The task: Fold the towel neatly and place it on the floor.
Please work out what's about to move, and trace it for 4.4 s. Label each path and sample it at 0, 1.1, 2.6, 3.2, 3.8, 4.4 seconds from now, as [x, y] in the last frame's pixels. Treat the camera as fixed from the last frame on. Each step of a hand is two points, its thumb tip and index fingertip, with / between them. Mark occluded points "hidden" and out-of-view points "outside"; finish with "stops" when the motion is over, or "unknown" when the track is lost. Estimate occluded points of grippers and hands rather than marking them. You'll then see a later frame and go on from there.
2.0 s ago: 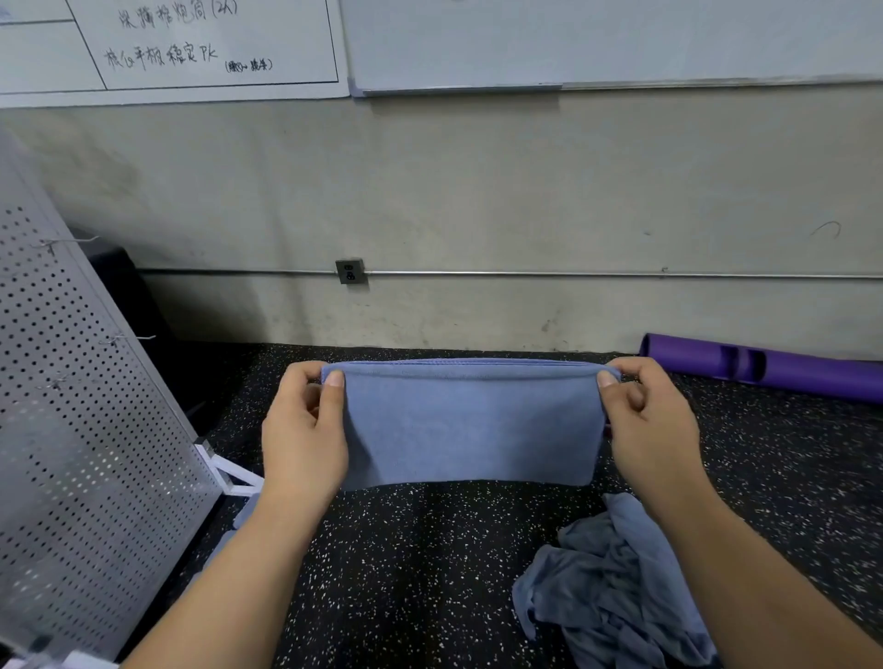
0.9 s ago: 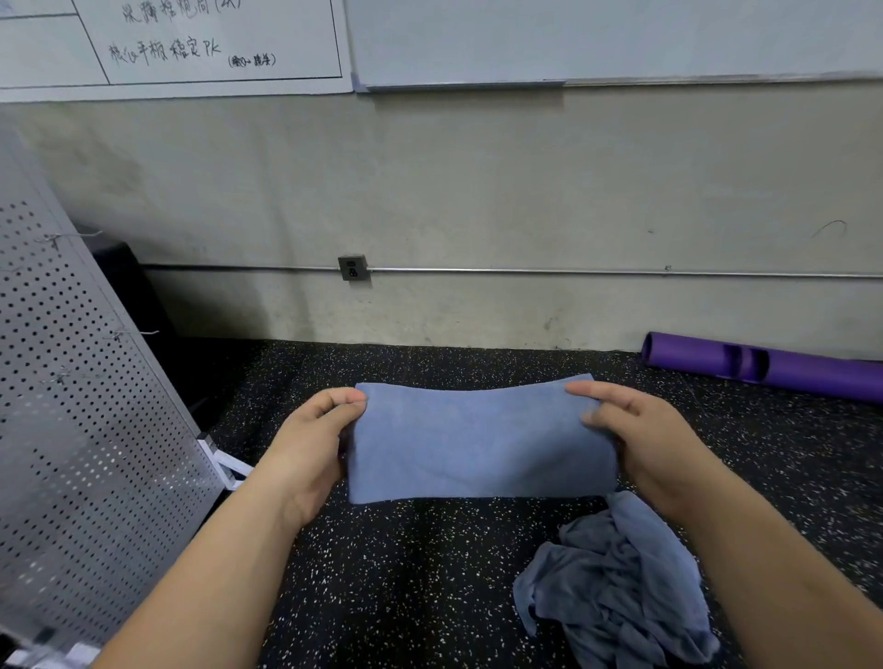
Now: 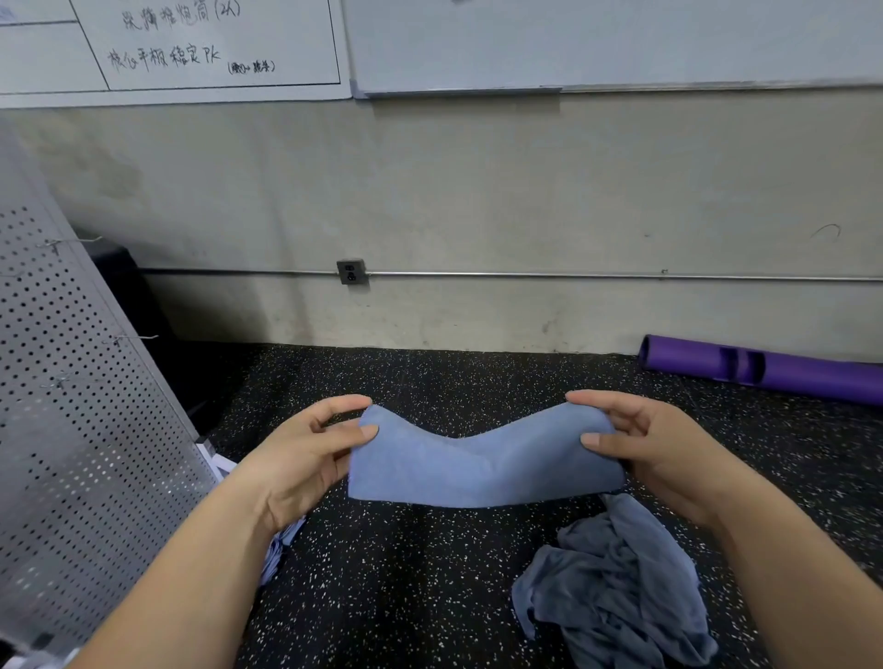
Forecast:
blue towel: [480, 468] [487, 447] [487, 438] [489, 432] [511, 476] [481, 503]
left hand: [372, 431]/[373, 405] [370, 441]/[378, 407] [363, 403]/[366, 393] [399, 453]/[400, 410] [460, 547]/[462, 495] [483, 456]/[488, 429]
right hand: [585, 443]/[571, 398] [593, 442]/[584, 397] [590, 408]/[574, 405] [592, 411]/[575, 397] [530, 413]/[530, 367] [499, 427]/[508, 373]

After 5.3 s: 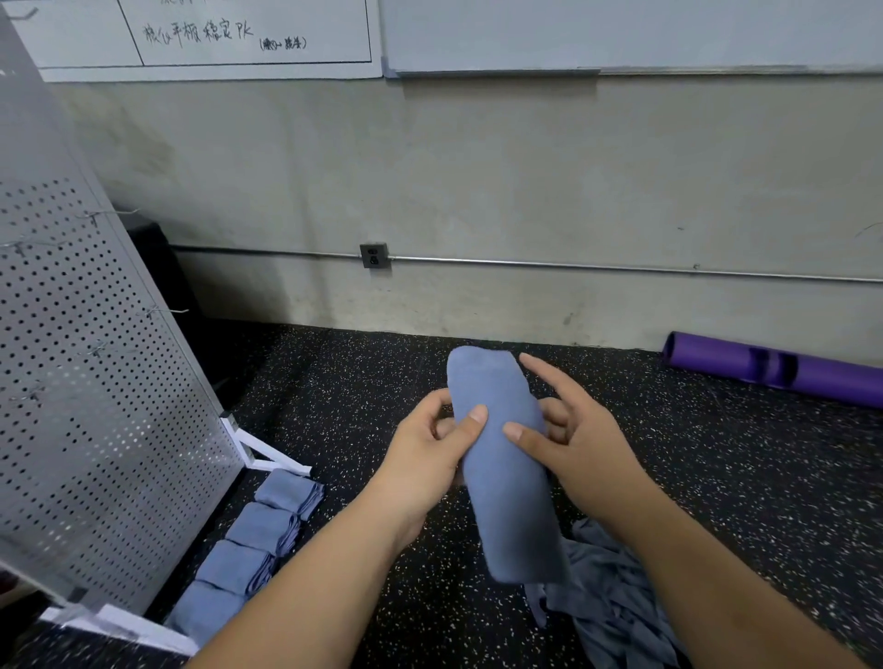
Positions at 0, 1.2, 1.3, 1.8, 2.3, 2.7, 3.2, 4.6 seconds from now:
blue towel: [505, 466] [503, 480] [500, 478] [507, 461] [491, 440] [485, 436] [443, 426] [242, 595]
left hand: [486, 412]/[483, 401] [482, 458]/[479, 412] [483, 453]/[482, 422] [504, 470]/[492, 440] [468, 410]/[479, 420] [447, 426]/[465, 421] [425, 418]/[417, 405] [208, 616]/[166, 609]
right hand: [509, 425]/[527, 354] [509, 472]/[503, 412] [510, 462]/[502, 418] [528, 418]/[519, 409] [502, 430]/[520, 407] [510, 424]/[514, 415] [450, 431]/[467, 407] [238, 589]/[219, 563]

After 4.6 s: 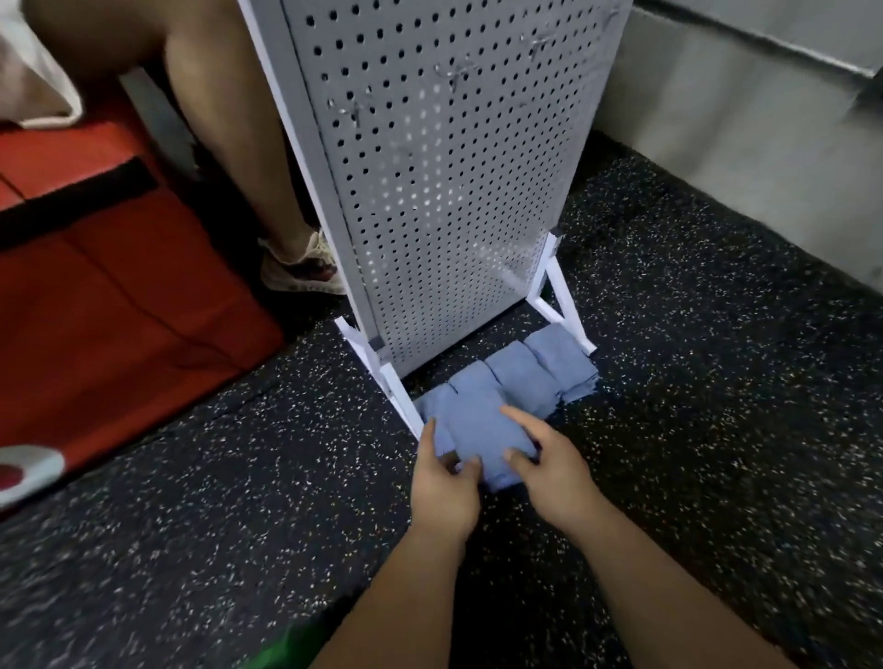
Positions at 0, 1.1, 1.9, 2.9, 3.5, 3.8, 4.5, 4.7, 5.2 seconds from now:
blue towel: [483, 433] [444, 412] stops
left hand: [474, 460]/[439, 418] [444, 444]/[429, 405] [636, 612]/[593, 524] outside outside outside unknown
right hand: [508, 454]/[500, 410] [451, 440]/[452, 398] [725, 638]/[749, 565] outside outside outside unknown

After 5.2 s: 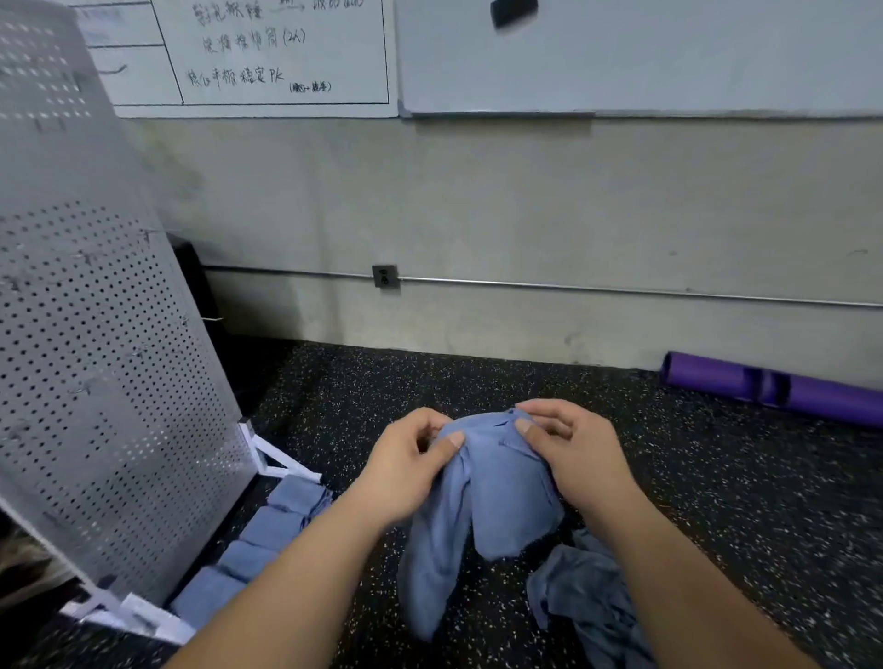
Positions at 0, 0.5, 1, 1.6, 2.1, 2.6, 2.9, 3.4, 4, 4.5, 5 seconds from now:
blue towel: [486, 490] [462, 435] [466, 451] [467, 499] [466, 473] [498, 477] [506, 491] [503, 449] [492, 450] [496, 455] [495, 463]
left hand: [456, 435]/[456, 438] [428, 398]/[428, 390] [440, 408]/[438, 417] [448, 400]/[462, 417] [475, 408]/[485, 418] [488, 422]/[489, 409] [489, 435]/[474, 433] [451, 435]/[424, 432] [406, 400]/[397, 401] [392, 397]/[382, 405] [401, 396]/[373, 415]
right hand: [520, 422]/[518, 409] [531, 374]/[529, 368] [547, 378]/[543, 369] [514, 396]/[505, 380] [478, 430]/[479, 419] [509, 400]/[496, 391] [547, 382]/[536, 374] [559, 398]/[580, 414] [584, 410]/[598, 424] [610, 420]/[619, 430] [602, 421]/[614, 443]

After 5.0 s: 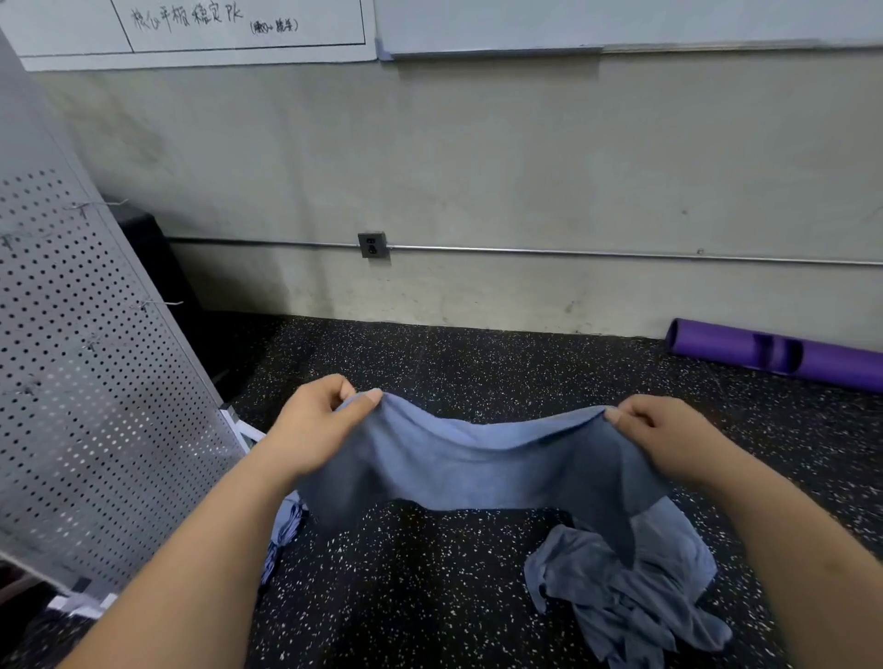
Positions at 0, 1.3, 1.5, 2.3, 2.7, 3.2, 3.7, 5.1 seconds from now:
blue towel: [486, 465] [484, 478] [486, 481] [499, 488] [496, 506] [498, 483] [506, 509] [569, 432]
left hand: [378, 392]/[346, 415] [485, 429]/[482, 400] [489, 415]/[478, 402] [486, 406]/[480, 404] [494, 411]/[489, 409] [491, 420]/[488, 412] [477, 413]/[482, 394] [528, 474]/[524, 473]
right hand: [607, 414]/[620, 439] [517, 425]/[506, 375] [513, 421]/[506, 372] [502, 406]/[507, 378] [506, 407]/[503, 388] [512, 404]/[507, 400] [504, 405]/[504, 395] [640, 326]/[642, 324]

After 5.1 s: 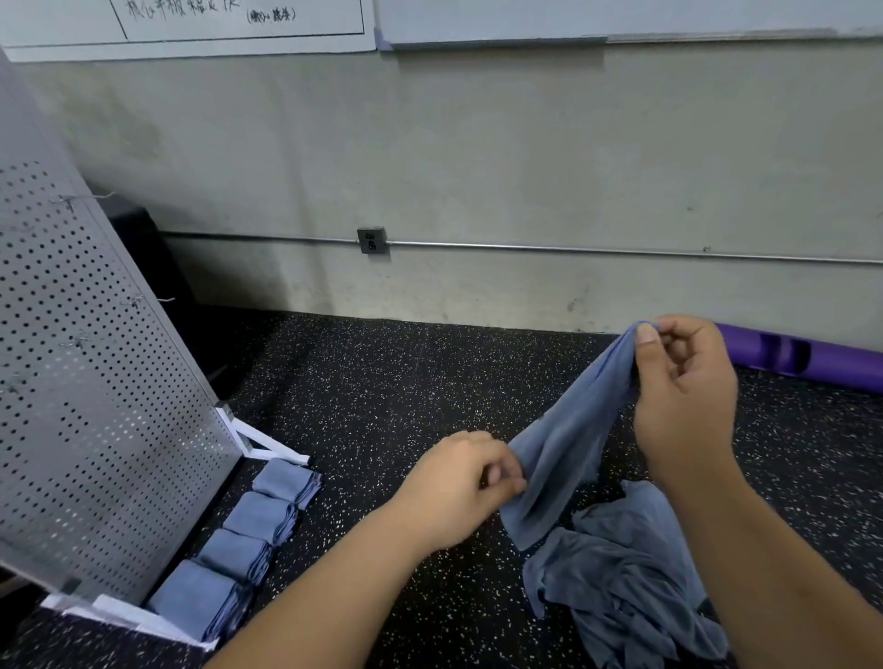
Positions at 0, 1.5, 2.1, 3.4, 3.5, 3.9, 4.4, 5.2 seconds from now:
blue towel: [568, 439] [549, 453] [512, 435] [497, 446] [498, 442] [491, 425] [473, 454] [485, 425]
left hand: [525, 481]/[522, 480] [422, 394]/[427, 381] [398, 382]/[399, 383] [370, 362]/[378, 357] [373, 363]/[379, 356] [375, 361]/[371, 354] [370, 350]/[375, 351] [360, 347]/[366, 350]
right hand: [645, 328]/[647, 326] [660, 355]/[661, 355] [635, 367]/[628, 360] [632, 361]/[630, 360] [633, 362]/[632, 360] [628, 368]/[628, 362] [604, 385]/[599, 381] [628, 367]/[627, 362]

